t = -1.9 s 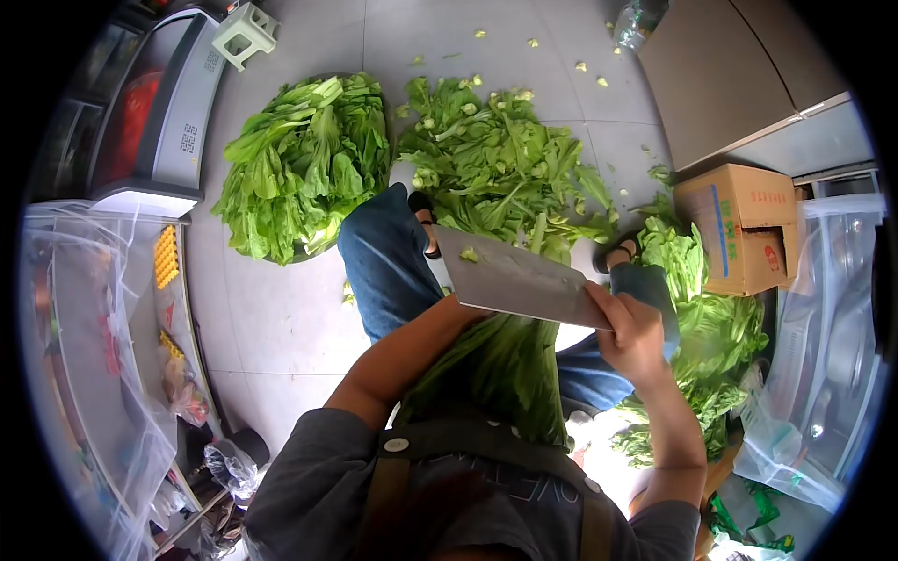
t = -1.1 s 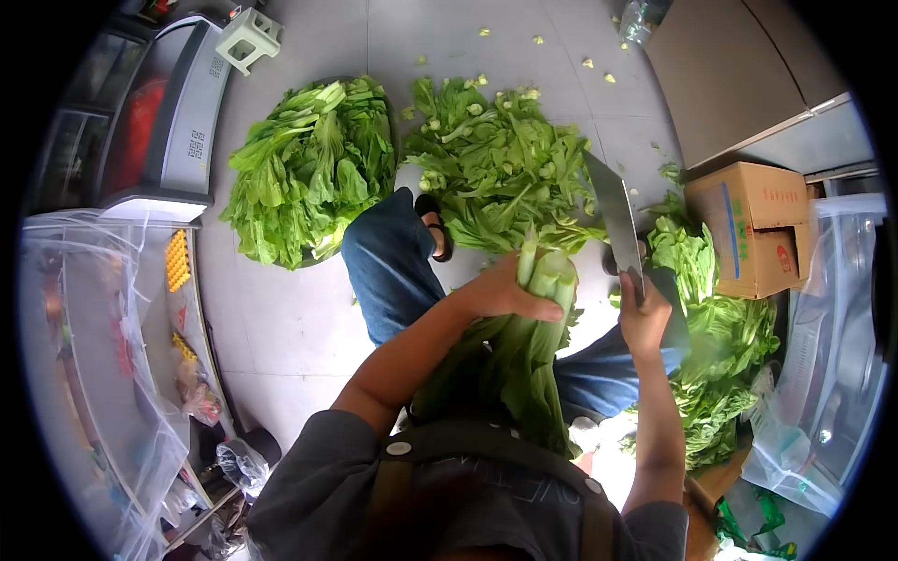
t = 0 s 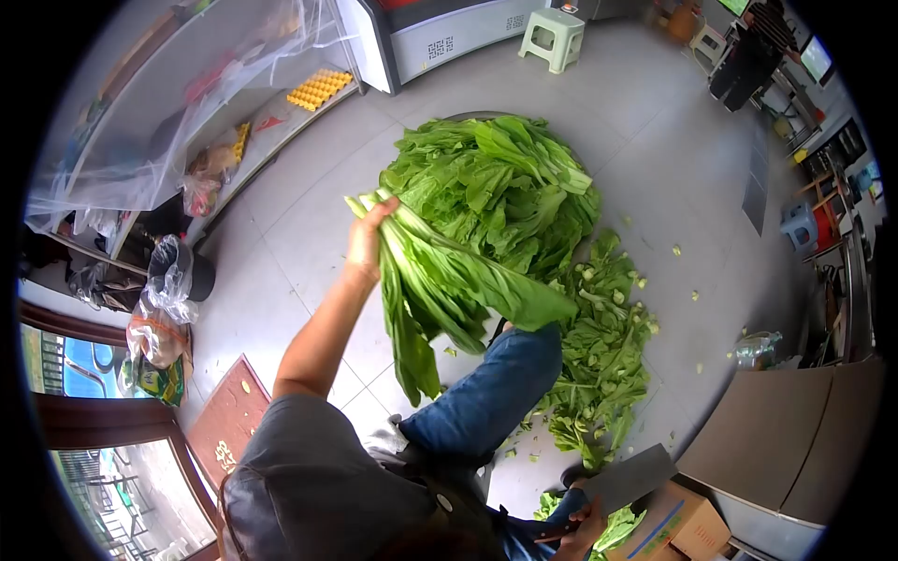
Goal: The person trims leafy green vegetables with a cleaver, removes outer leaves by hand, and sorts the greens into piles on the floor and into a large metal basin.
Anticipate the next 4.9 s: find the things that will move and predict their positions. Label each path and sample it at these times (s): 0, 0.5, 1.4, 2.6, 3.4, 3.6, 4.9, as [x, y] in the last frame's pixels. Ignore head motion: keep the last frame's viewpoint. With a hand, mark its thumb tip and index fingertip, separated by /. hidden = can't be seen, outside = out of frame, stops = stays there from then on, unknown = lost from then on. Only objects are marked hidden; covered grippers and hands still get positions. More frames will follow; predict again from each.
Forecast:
steel cleaver with wooden handle: [626, 480] [607, 429] [589, 405] [515, 150] [514, 159] [515, 155] outside
long-leafed mustard green head: [442, 280] [394, 117] [449, 150] [448, 140] [448, 140] [448, 140] hidden
left hand: [397, 200]/[403, 205] [466, 86]/[445, 70] [483, 169]/[465, 144] [506, 188]/[479, 166] [504, 197]/[483, 174] [504, 196]/[482, 172] [585, 384]/[582, 373]
right hand: [600, 498]/[592, 503] [584, 455]/[581, 464] [573, 431]/[573, 436] [508, 181]/[528, 165] [507, 192]/[526, 174] [511, 188]/[529, 170] outside

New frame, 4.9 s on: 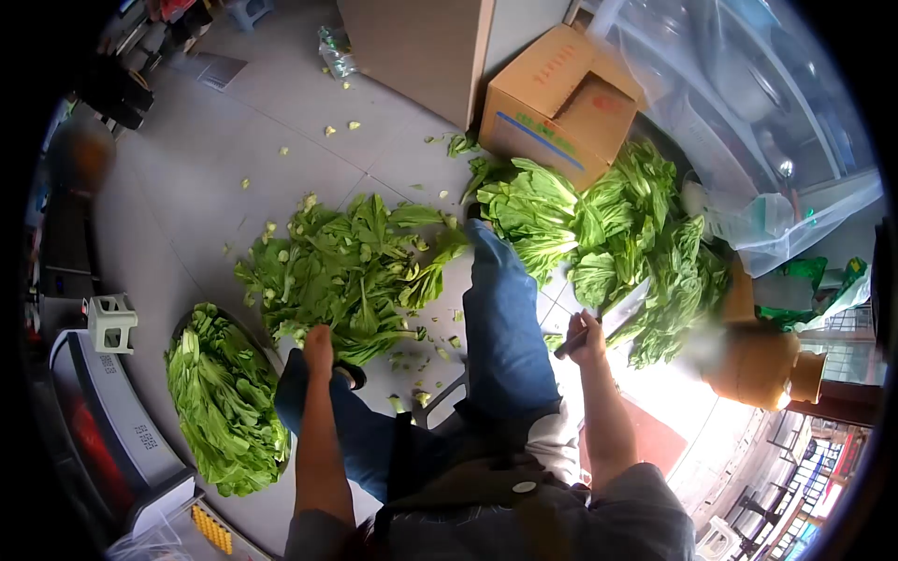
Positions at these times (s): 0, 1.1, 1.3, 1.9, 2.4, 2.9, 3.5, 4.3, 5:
steel cleaver with wooden handle: [620, 311] [588, 253] [593, 258] [699, 196] [557, 161] [344, 250] [289, 286] [351, 338] [352, 345]
large pale-stemmed mustard green head: [536, 233] [534, 232] [539, 245] [571, 251] [460, 315] [368, 383] [362, 419] [335, 412] [355, 426]
left hand: [326, 329]/[322, 329] [411, 376]/[412, 382] [412, 375]/[413, 381] [384, 369]/[386, 367] [287, 407]/[289, 389] [357, 428]/[316, 356] [330, 432]/[334, 372] [342, 380]/[308, 365] [361, 389]/[327, 363]
right hand: [584, 310]/[581, 314] [557, 246]/[557, 250] [559, 259]/[559, 259] [620, 264]/[618, 233] [483, 292]/[461, 262] [386, 397]/[350, 357] [343, 396]/[342, 371] [414, 361]/[416, 353] [415, 354]/[419, 348]

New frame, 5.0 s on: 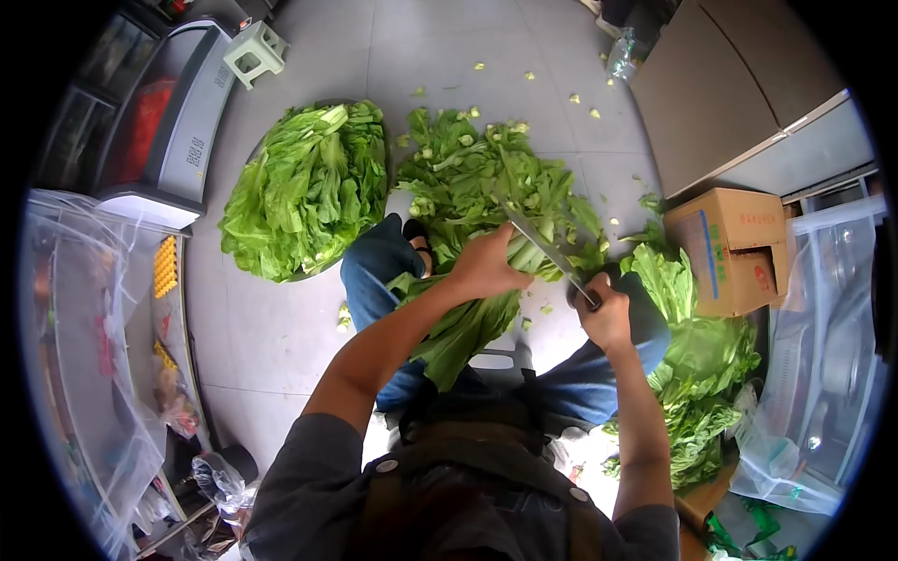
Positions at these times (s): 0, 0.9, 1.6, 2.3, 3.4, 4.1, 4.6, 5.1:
steel cleaver with wooden handle: [542, 245] [569, 272] [591, 297] [567, 289] [630, 206] [630, 217] [619, 228] [628, 261]
large pale-stemmed mustard green head: [480, 302] [451, 346] [406, 309] [273, 203] [305, 168] stops
small bunch of loose green leaves: hidden hidden [518, 321] [518, 321] [525, 310] [569, 261] [554, 336] [540, 358]
left hand: [527, 279]/[514, 237] [470, 289]/[497, 287] [345, 235]/[378, 225] [244, 147]/[216, 160] [539, 327]/[531, 323] [559, 225]/[568, 236] [583, 285]/[579, 285] [530, 236]/[535, 236]
right hand: [580, 296]/[590, 295] [560, 325]/[563, 335] [574, 336]/[575, 340] [561, 329]/[565, 332] [626, 233]/[627, 239] [605, 247]/[598, 249] [578, 296]/[585, 303] [568, 325]/[574, 325]

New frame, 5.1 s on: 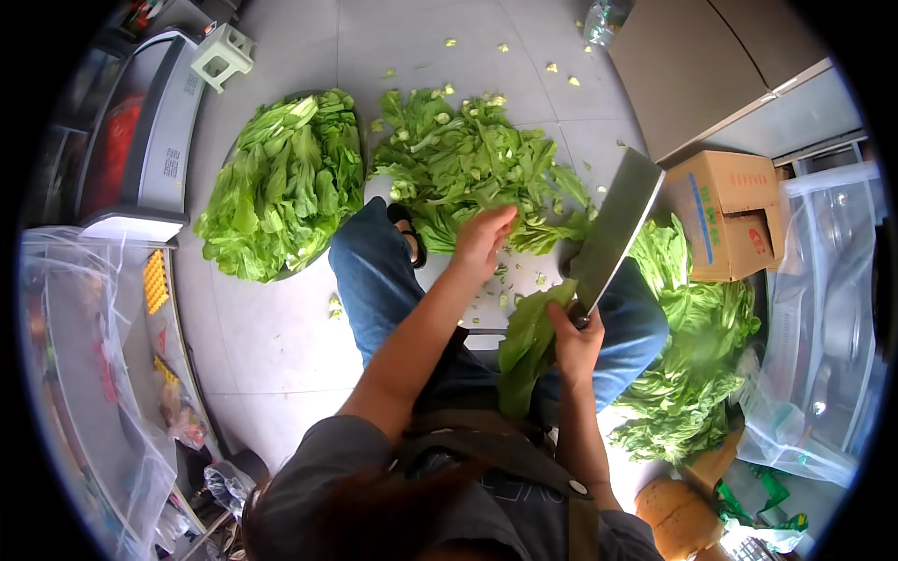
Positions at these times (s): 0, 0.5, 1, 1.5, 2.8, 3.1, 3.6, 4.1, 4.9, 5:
steel cleaver with wooden handle: [616, 231] [605, 235] [565, 233] [550, 239] [656, 344] [638, 329] [674, 275] [755, 378] [725, 318] [720, 314]
small bunch of loose green leaves: [529, 341] [507, 339] [245, 205] [173, 202] hidden hidden hidden hidden hidden hidden
pale-stemmed mustard green head: hidden hidden hidden hidden [708, 407] [708, 407] [708, 407] [708, 407] [724, 386] [719, 385]
left hand: [510, 212]/[515, 211] [508, 330]/[512, 315] [240, 190]/[244, 184] [212, 335]/[264, 275] [586, 411]/[589, 413] [615, 360]/[620, 373] [668, 319]/[664, 332] [747, 410]/[746, 410] [713, 343]/[710, 348] [708, 339]/[704, 345]
right hand: [557, 303]/[563, 303] [558, 293]/[558, 290] [538, 287]/[540, 283] [539, 279]/[538, 286] [583, 436]/[610, 425] [596, 465]/[627, 447] [646, 505]/[649, 493] [638, 511]/[634, 505] [704, 374]/[712, 398] [700, 377]/[707, 398]

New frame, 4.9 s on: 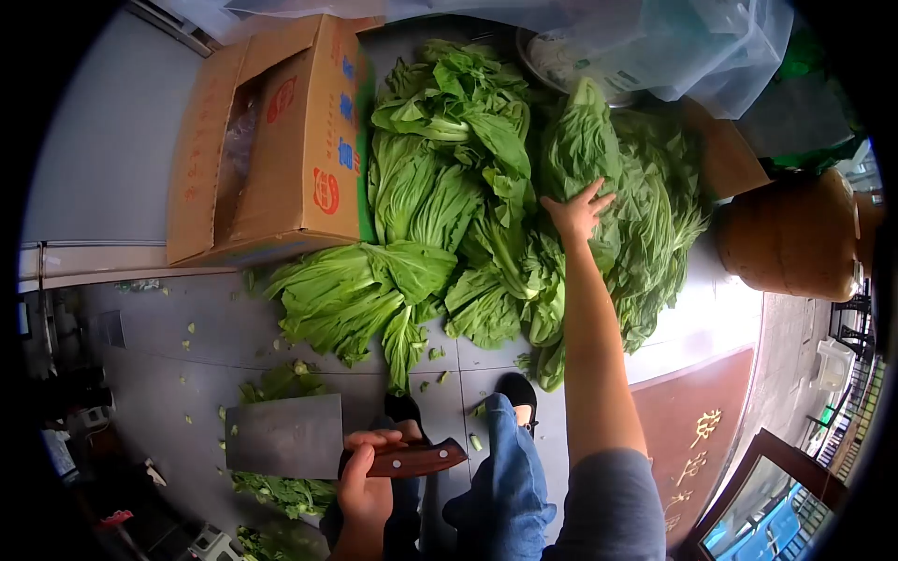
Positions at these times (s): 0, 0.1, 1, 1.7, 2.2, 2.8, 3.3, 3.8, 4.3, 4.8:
steel cleaver with wooden handle: [292, 438] [298, 425] [266, 454] [290, 404] [292, 397] [262, 421] [286, 405] [255, 415] [231, 449] [242, 415]
pale-stemmed mustard green head: [582, 154] [582, 159] [427, 300] [456, 297] stops
ribbed mustard green head: [650, 245] [650, 245] [650, 245] [647, 225] [650, 236] [389, 297] stops
long-stemmed mustard green head: hidden hidden [585, 260] [585, 260] [585, 260] [585, 260] [557, 255] [519, 294] [357, 278] [374, 258]
left hand: [360, 449]/[380, 441] [359, 444]/[380, 437] [318, 447]/[333, 434] [318, 420]/[338, 414] [319, 414]/[342, 409] [301, 422]/[320, 413] [315, 428]/[342, 417] [290, 430]/[313, 421] [245, 458]/[263, 450] [251, 431]/[271, 422]
right hand: [549, 201]/[606, 179] [555, 204]/[603, 185] [412, 382]/[420, 361] [624, 254]/[669, 253] [645, 263]/[645, 260] [421, 368]/[442, 318] [543, 290]/[566, 271] [527, 348]/[537, 321] [341, 358]/[347, 334] [584, 229]/[626, 212]

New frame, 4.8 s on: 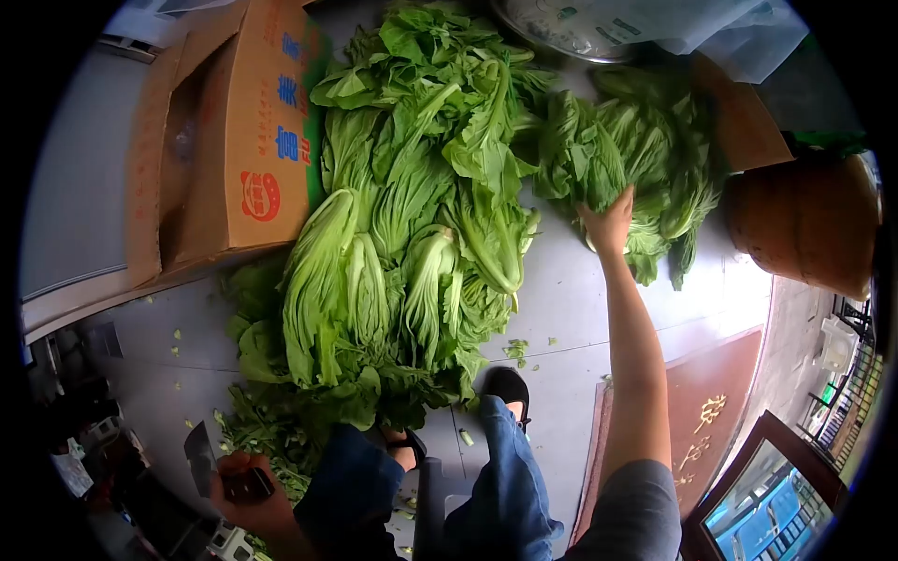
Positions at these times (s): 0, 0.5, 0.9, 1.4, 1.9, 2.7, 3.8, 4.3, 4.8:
steel cleaver with wooden handle: [202, 460] [204, 439] [199, 455] [179, 522] [181, 508] [189, 444] [196, 428] [202, 427] [189, 471]
bunch of mustard green heads: [617, 168] [619, 175] [595, 287] [388, 392] [368, 353] [374, 338] stops
slender mustard green head: [688, 208] [688, 208] [688, 208] [688, 208] [688, 208] [665, 204] [505, 328] stops
small dark mustard green head: hidden hidden [641, 121] [641, 121] [641, 121] [641, 121] [625, 181] [601, 203] hidden
small pale-stemmed mustard green head: hidden hidden [553, 172] [560, 172] [560, 172] [560, 172] [560, 172] [556, 164] [587, 205]
left hand: [214, 474]/[230, 464] [216, 461]/[233, 447] [215, 469]/[234, 456] [181, 505]/[185, 489] [182, 489]/[189, 473] [195, 449]/[205, 432] [197, 445]/[214, 432] [204, 446]/[224, 437] [200, 478]/[212, 476]
right hand: [578, 207]/[628, 187] [617, 195]/[632, 187] [619, 299]/[615, 283] [421, 509]/[420, 469] [417, 426]/[413, 386] [657, 236]/[676, 228] [624, 225]/[626, 221] [521, 175]/[561, 191] [609, 259]/[592, 241]

